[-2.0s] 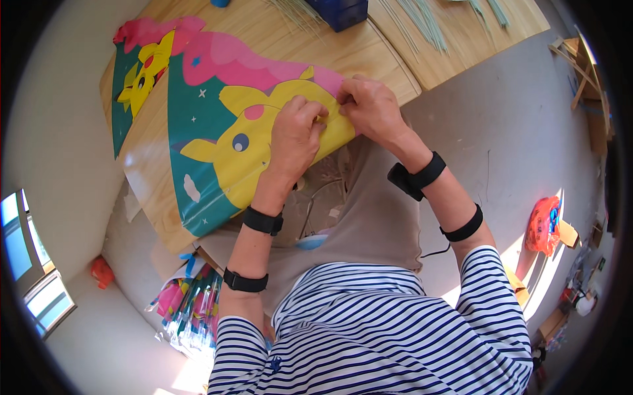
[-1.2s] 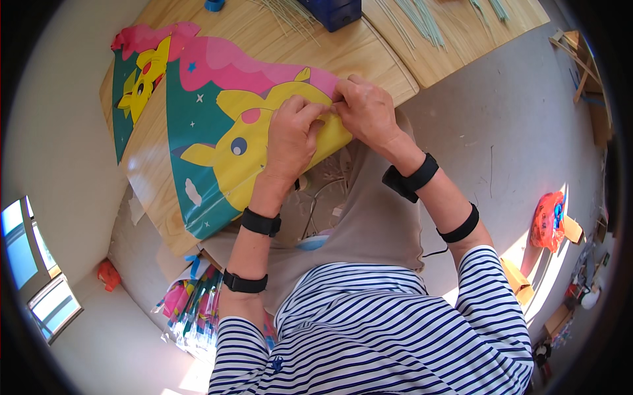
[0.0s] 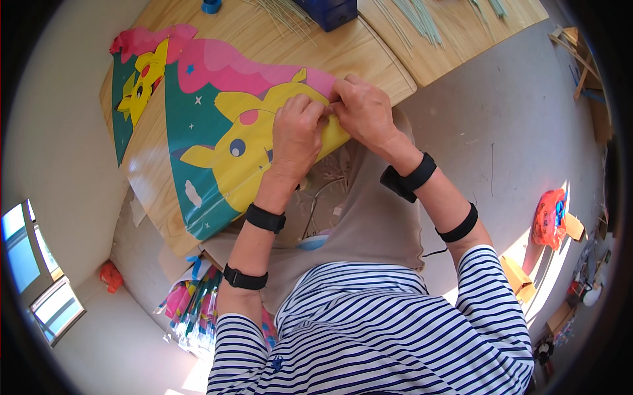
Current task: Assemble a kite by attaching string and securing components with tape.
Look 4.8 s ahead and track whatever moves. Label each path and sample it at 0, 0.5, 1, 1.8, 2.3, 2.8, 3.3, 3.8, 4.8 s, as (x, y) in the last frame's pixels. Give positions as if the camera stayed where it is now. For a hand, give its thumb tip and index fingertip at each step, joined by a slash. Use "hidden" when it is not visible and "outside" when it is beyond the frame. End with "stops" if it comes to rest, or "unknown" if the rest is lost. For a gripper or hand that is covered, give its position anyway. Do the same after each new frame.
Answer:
clear tape strip: hidden hidden hidden hidden hidden hidden (321, 121) (309, 132) (320, 125)
left hand: (322, 118)/(322, 113) (316, 131)/(325, 113) (315, 134)/(323, 119) (321, 117)/(321, 114) (309, 124)/(308, 121) (322, 120)/(321, 119) (308, 129)/(308, 126) (290, 135)/(290, 130) (315, 128)/(316, 130)

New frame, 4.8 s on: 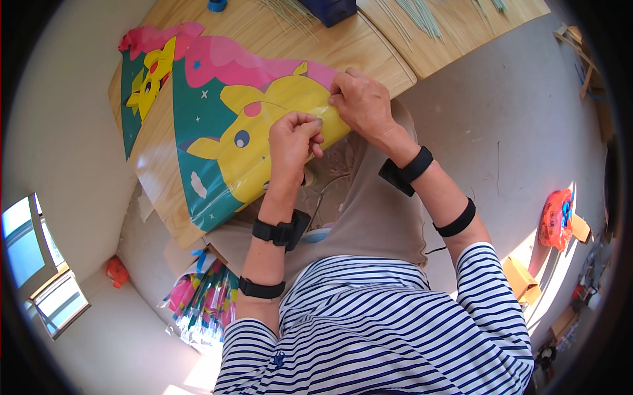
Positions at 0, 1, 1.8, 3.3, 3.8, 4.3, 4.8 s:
clear tape strip: (322, 117) (324, 116) (305, 125) (299, 130) (298, 130) (279, 144) (280, 143)
left hand: (318, 120)/(319, 122) (320, 118)/(317, 124) (289, 135)/(286, 140) (276, 139)/(277, 141) (277, 145)/(275, 145) (237, 170)/(236, 170) (239, 172)/(237, 172)
right hand: (333, 98)/(337, 91) (332, 99)/(337, 91) (334, 96)/(337, 90) (322, 107)/(322, 103) (325, 109)/(324, 106) (327, 109)/(326, 105) (329, 111)/(328, 104)

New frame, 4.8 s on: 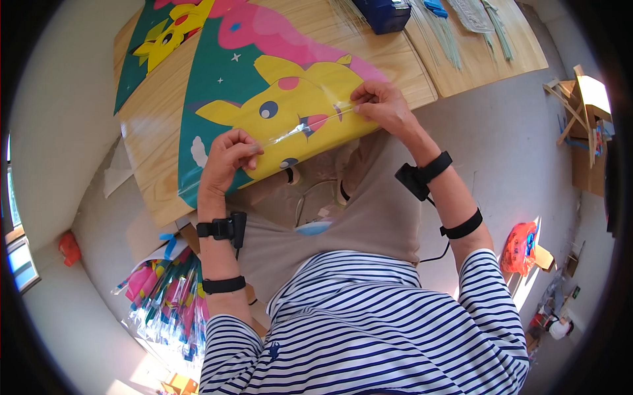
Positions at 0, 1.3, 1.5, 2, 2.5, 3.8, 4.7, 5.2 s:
clear tape strip: (305, 125) (302, 127) (301, 127) (306, 122) (339, 108) stops
left hand: (253, 146)/(250, 146) (253, 143)/(251, 144) (252, 143)/(251, 144) (256, 130)/(256, 129) (327, 100)/(325, 101) (330, 93)/(335, 100) (328, 93)/(331, 103) (332, 101)/(331, 102)

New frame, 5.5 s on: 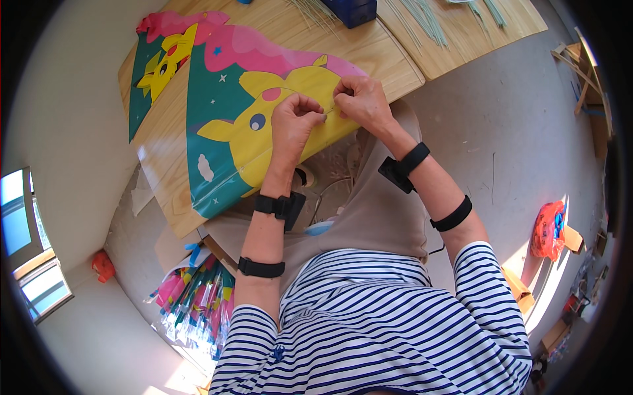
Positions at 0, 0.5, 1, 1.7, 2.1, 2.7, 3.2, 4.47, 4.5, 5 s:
left hand: (322, 115)/(318, 108) (324, 112)/(315, 108) (325, 113)/(317, 109) (321, 110)/(316, 109) (321, 109)/(313, 106) (322, 109)/(314, 106) (302, 107)/(298, 104) (306, 116)/(305, 110) (306, 116)/(305, 110) (329, 120)/(318, 115)

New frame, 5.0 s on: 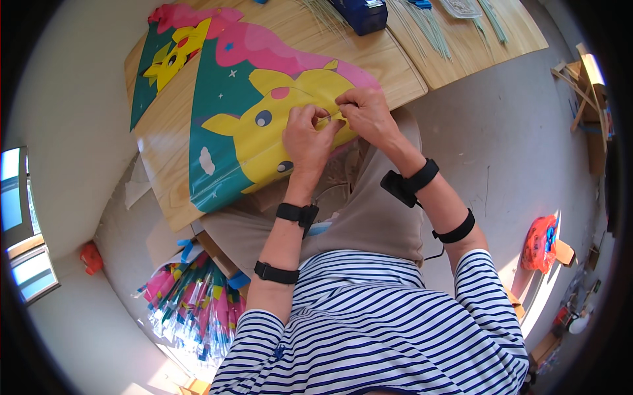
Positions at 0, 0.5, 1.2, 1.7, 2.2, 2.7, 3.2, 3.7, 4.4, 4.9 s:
left hand: (334, 122)/(324, 116) (335, 114)/(328, 114) (328, 119)/(324, 114) (326, 115)/(324, 114) (326, 116)/(324, 114) (328, 112)/(324, 114) (327, 113)/(321, 116) (325, 113)/(320, 119) (325, 113)/(320, 120) (311, 116)/(307, 123)
right hand: (344, 105)/(337, 102) (341, 112)/(342, 114) (356, 109)/(350, 106) (351, 110)/(346, 108) (351, 110)/(355, 104) (338, 112)/(341, 112) (347, 110)/(347, 106) (351, 103)/(345, 101) stops

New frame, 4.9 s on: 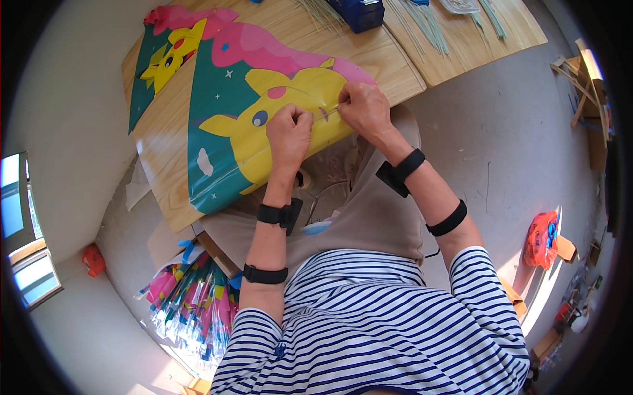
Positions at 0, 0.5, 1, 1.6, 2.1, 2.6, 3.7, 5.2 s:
clear tape strip: (324, 115) (325, 114) (309, 121) (297, 127) (306, 120) (301, 124) (301, 123) (324, 110)
left hand: (308, 115)/(305, 122) (308, 114)/(303, 110) (282, 128)/(279, 117) (258, 142)/(252, 129) (263, 140)/(260, 129) (263, 140)/(262, 128) (264, 139)/(261, 128) (305, 104)/(314, 114)

